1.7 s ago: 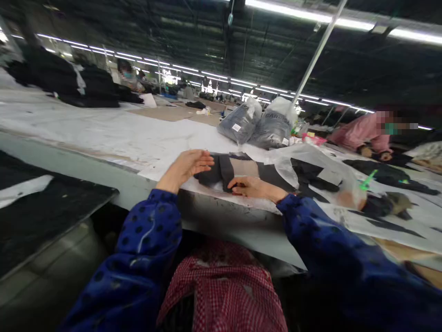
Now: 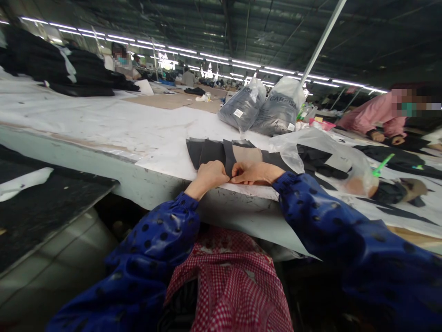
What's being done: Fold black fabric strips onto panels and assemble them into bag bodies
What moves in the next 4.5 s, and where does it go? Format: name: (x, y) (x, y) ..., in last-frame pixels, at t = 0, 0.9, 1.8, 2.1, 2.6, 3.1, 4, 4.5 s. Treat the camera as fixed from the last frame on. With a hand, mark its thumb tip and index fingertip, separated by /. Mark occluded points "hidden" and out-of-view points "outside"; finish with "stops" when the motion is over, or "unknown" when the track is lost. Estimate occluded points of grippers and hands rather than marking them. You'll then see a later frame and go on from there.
left hand: (225, 178)/(225, 181) (220, 166)/(224, 168) (214, 177)/(214, 179) (214, 176)/(212, 179) (215, 168)/(214, 178) (214, 177)/(211, 179) (211, 175)/(210, 174) (210, 176)/(208, 181)
right hand: (231, 183)/(233, 179) (228, 179)/(228, 179) (221, 182)/(228, 182) (220, 175)/(228, 177) (217, 174)/(221, 178) (220, 177)/(224, 181) (216, 179)/(222, 181) (216, 179)/(223, 181)

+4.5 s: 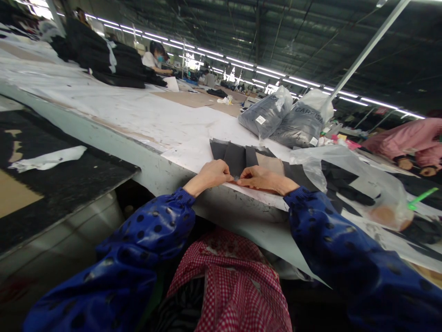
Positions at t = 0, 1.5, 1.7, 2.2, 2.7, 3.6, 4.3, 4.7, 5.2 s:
black bag panel with tan pocket: (264, 165) (262, 162) (267, 163) (273, 165) (276, 164) (288, 168) (288, 168) (272, 167) (273, 166)
left hand: (231, 178)/(228, 182) (223, 175)/(224, 167) (203, 134)/(202, 142) (180, 130)/(188, 143) (224, 181)/(230, 178) (229, 193)/(246, 175) (225, 201)/(250, 178) (266, 175)/(272, 174) (266, 176)/(267, 182)
right hand: (236, 183)/(242, 186) (225, 183)/(241, 183) (228, 182)/(241, 183) (232, 180)/(240, 175) (244, 175)/(246, 173) (238, 201)/(235, 205) (272, 195)/(269, 198) (279, 174)/(274, 176) (280, 178)/(273, 179)

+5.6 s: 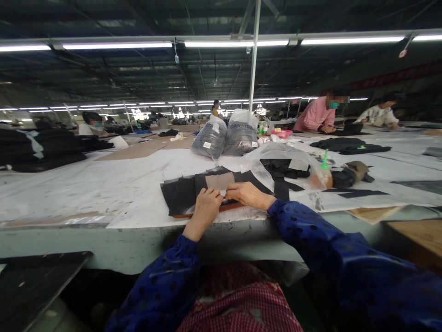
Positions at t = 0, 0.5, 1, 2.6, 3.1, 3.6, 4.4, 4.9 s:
black bag panel with tan pocket: (218, 185) (219, 186) (218, 188) hidden (200, 189) (194, 203) (212, 224) (215, 235)
brown template board: (228, 207) (228, 207) (221, 209) (120, 244) outside outside hidden hidden
left hand: (219, 198)/(221, 203) (219, 203)/(220, 207) (202, 222)/(202, 206) (139, 211)/(146, 209) unknown
right hand: (229, 197)/(228, 201) (233, 200)/(229, 202) (232, 215)/(224, 199) unknown

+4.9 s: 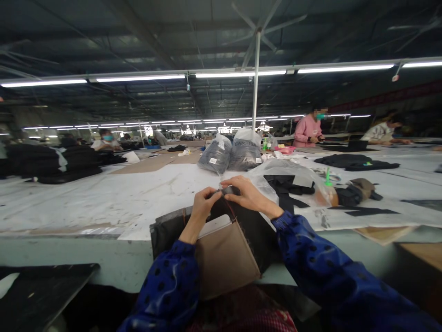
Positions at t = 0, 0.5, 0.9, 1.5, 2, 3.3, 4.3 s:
black bag panel with tan pocket: (221, 249) (243, 292) (245, 311) (238, 312) (236, 300) (235, 306) (236, 309)
left hand: (222, 192)/(220, 197) (236, 237)/(233, 241) (240, 251)/(243, 258) (211, 228)/(220, 224) (197, 248)/(202, 247) (198, 252)/(204, 253) (207, 263)/(209, 267)
right hand: (226, 197)/(220, 185) (239, 241)/(239, 236) (239, 267)/(242, 257) (244, 247)/(249, 251) (250, 236)/(247, 234) (249, 221)/(251, 238) (208, 268)/(198, 246)

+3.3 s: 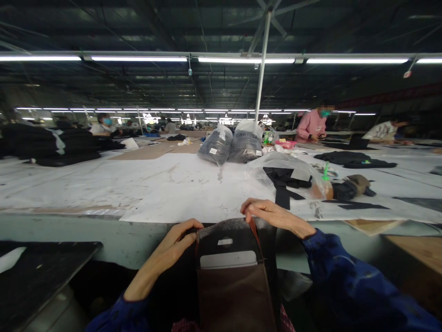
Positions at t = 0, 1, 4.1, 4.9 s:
black bag panel with tan pocket: (231, 279) (233, 280) hidden (220, 272)
black fabric strip: hidden hidden (303, 159) (213, 264)
left hand: (198, 233)/(204, 235) (208, 242)/(209, 246) unknown
right hand: (248, 207)/(249, 224) (208, 247)/(199, 227) (307, 161)/(310, 174) (223, 269)/(215, 260)

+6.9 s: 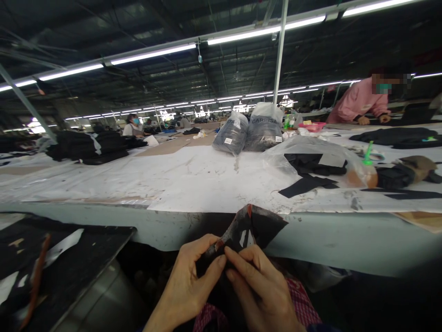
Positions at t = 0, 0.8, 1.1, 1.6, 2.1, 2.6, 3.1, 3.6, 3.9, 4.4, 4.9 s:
black bag panel with tan pocket: (237, 249) (241, 283) (246, 282) (230, 260) (235, 247) (275, 259) (256, 256) (254, 261) (253, 261) (255, 255) (246, 260)
black fabric strip: (222, 258) (227, 254) (232, 249) (201, 245) hidden hidden hidden hidden hidden hidden hidden
small black fabric strip: hidden hidden hidden hidden hidden hidden (288, 194) (289, 195) (291, 195) (293, 169) (274, 238)
left hand: (226, 251)/(226, 263) (228, 249)/(228, 265) (230, 248)/(233, 262) (207, 230)/(207, 237) (179, 193)/(185, 182) (249, 230)/(249, 241) (249, 217)/(247, 227) (250, 220)/(249, 230) (247, 222)/(248, 231) (248, 219)/(249, 228) (245, 219)/(246, 229)
right hand: (236, 270)/(223, 249) (232, 254)/(225, 238) (241, 245)/(224, 228) (243, 208)/(240, 207) (259, 201)/(255, 202) (286, 192)/(278, 194) (292, 188)/(290, 191) (287, 196)/(282, 196) (293, 197)/(285, 194) (291, 172)/(297, 171) (271, 226)/(270, 227)

